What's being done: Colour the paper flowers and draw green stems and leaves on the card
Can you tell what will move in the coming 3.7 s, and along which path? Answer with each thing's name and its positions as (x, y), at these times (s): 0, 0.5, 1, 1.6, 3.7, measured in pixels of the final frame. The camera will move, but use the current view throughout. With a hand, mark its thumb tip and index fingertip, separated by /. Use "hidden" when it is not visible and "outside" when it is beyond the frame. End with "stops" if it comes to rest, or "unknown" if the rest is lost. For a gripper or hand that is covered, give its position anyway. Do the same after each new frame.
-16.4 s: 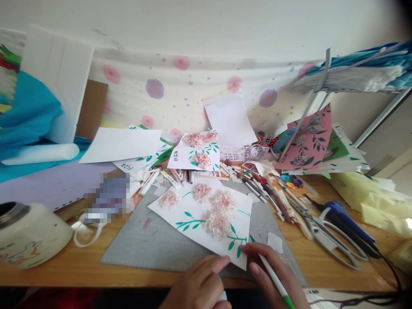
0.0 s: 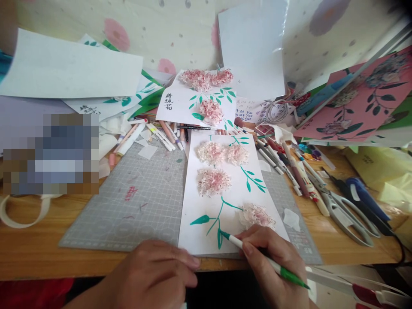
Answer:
green and white marker pen: (264, 259) (268, 262) (251, 268) (226, 279) (302, 225)
right hand: (248, 245)/(248, 258) (250, 247)/(251, 264) (235, 251)/(231, 260) (211, 263)/(206, 273) (289, 223)/(276, 202)

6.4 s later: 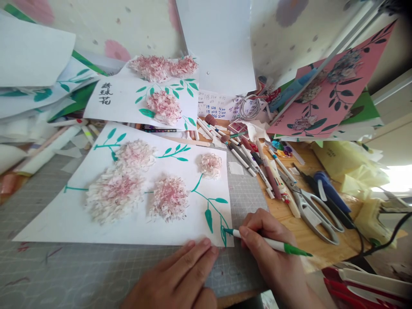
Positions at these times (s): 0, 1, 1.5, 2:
green and white marker pen: (267, 242) (269, 248) (269, 244) (276, 233)
right hand: (242, 227)/(251, 246) (239, 230)/(250, 250) (241, 225)/(249, 244) (254, 217)/(257, 231)

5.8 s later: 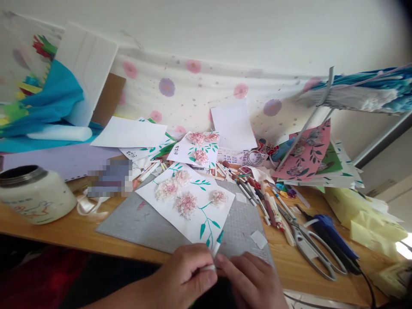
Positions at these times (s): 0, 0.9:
green and white marker pen: (215, 251) (235, 221)
left hand: (219, 265)/(211, 284) (201, 259)/(197, 263)
right hand: (228, 273)/(213, 256) (222, 219)/(228, 226)

